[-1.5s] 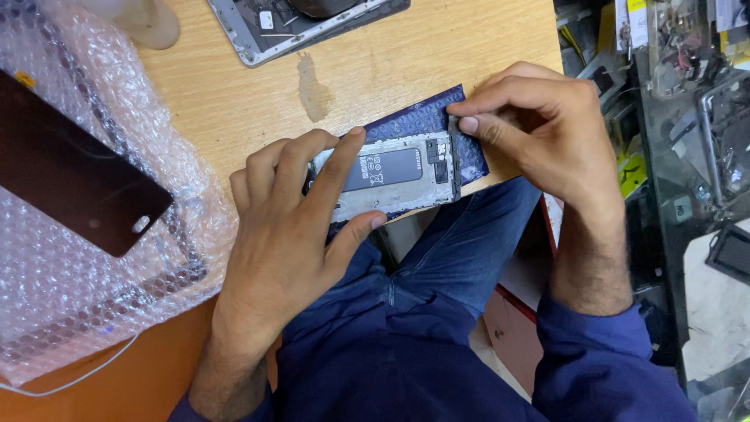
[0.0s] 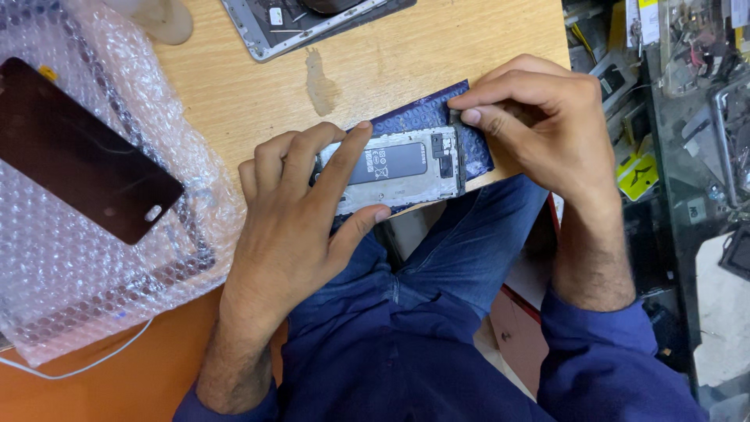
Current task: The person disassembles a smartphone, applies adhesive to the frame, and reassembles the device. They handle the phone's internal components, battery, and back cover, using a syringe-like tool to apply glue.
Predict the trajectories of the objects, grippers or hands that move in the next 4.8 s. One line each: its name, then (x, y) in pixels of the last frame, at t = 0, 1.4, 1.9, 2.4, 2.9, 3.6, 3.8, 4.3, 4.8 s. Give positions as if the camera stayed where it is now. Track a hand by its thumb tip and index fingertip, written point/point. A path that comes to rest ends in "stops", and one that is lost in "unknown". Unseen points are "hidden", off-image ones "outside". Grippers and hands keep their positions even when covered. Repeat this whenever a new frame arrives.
small metal scraper blade: (456, 117) (465, 143) (467, 152) (465, 154) stops
right hand: (467, 118)/(463, 99) (479, 139)/(473, 121) (484, 143)/(472, 130) (482, 149)/(476, 136) (481, 156)/(475, 139) (482, 160)/(479, 145) (482, 156)/(475, 144) (486, 153)/(478, 141) (480, 158)/(473, 147)

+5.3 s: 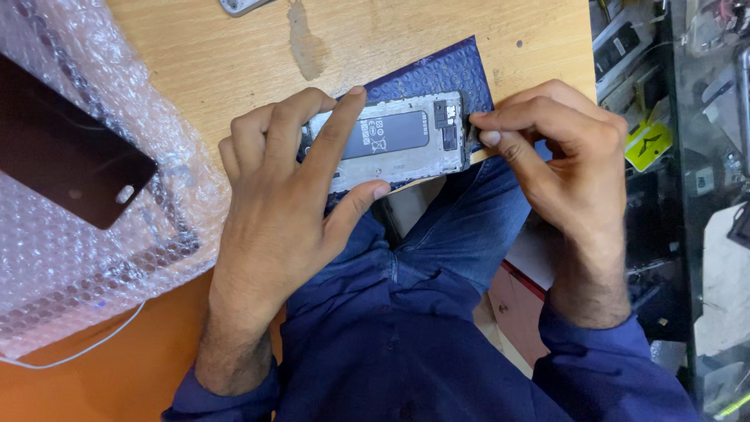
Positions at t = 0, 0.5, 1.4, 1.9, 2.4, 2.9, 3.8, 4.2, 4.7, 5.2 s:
small metal scraper blade: (473, 134) (478, 142) (477, 147) (472, 145) (465, 155) (513, 142) (482, 138) (482, 138) (481, 142) (447, 184)
left hand: (389, 194)/(360, 103) (388, 195)/(359, 103) (389, 194)/(360, 101) (388, 192)/(357, 99) (387, 192)/(357, 98) (388, 195)/(354, 100) (388, 199)/(352, 101) (387, 197)/(353, 100) (389, 197)/(355, 98) (378, 196)/(342, 96)
right hand: (490, 130)/(487, 118) (491, 141)/(491, 128) (485, 150)/(483, 137) (488, 148)/(482, 136) (483, 151)/(479, 140) (512, 143)/(522, 128) (496, 134)/(502, 116) (495, 138)/(500, 123) (490, 140)/(495, 129) (462, 180)/(466, 164)

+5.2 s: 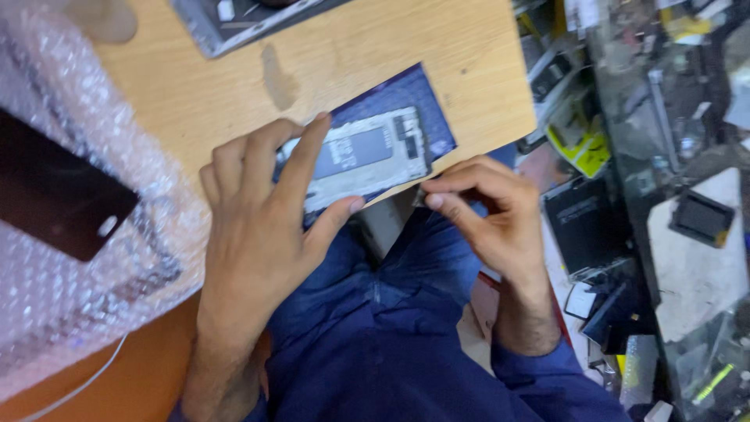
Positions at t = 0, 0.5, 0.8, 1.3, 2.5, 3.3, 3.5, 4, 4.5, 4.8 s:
opened smartphone frame with battery: (353, 158) (393, 142) (407, 136) (385, 118) (366, 125) (383, 132) (412, 130) (403, 137) stops
dark blue bubble-textured pad: (367, 141) (393, 133) (384, 145) (381, 120) (353, 118) (371, 135) (400, 132) (390, 143) stops
small metal scraper blade: (421, 197) (437, 152) (528, 141) (500, 205) (449, 149) (462, 150) (485, 149) (492, 144) (463, 143) (461, 158)
left hand: (360, 210)/(323, 123) (426, 243)/(378, 160) (370, 227)/(381, 164) (398, 182)/(405, 79) (385, 181)/(366, 79) (405, 191)/(396, 66) (417, 265)/(378, 139) outside (373, 319)/(357, 302) (410, 257)/(402, 247)
right hand: (434, 193)/(435, 178) (445, 151)/(442, 142) (537, 149)/(540, 133) (502, 213)/(510, 195) (457, 154)/(461, 135) (474, 155)/(474, 143) (498, 154)/(500, 139) (499, 145)/(506, 137) (475, 147)/(477, 131) (472, 165)/(473, 153)

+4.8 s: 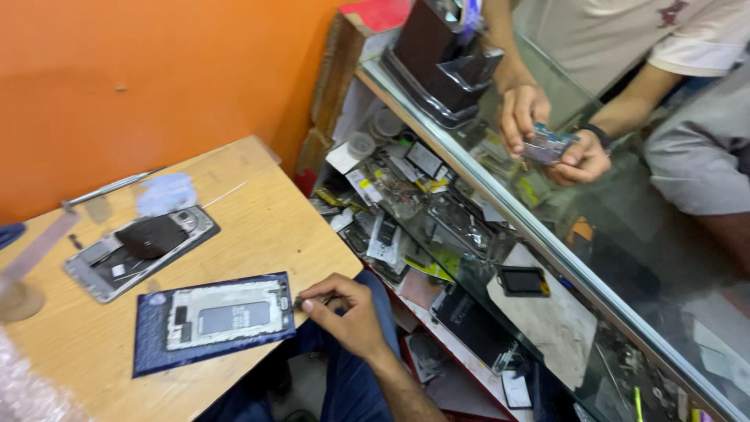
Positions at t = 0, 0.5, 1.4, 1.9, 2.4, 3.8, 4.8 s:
opened smartphone frame with battery: (227, 314) (227, 314) (227, 314) (227, 314) (227, 314) (241, 303) (242, 303)
small metal scraper blade: (300, 302) (309, 297) (311, 305) (309, 299) (310, 301) (307, 289) (301, 289)
left hand: (305, 403)/(293, 397) (282, 415)/(269, 394) (263, 397)/(244, 355) (256, 409)/(232, 353) (218, 365)/(177, 304) (243, 346)/(177, 288) (241, 342)/(181, 288)
right hand: (308, 304)/(308, 296) (317, 299)/(315, 292) (319, 308)/(316, 300) (319, 301)/(316, 293) (320, 303)/(318, 297) (318, 288)/(317, 275) (309, 289)/(304, 279)

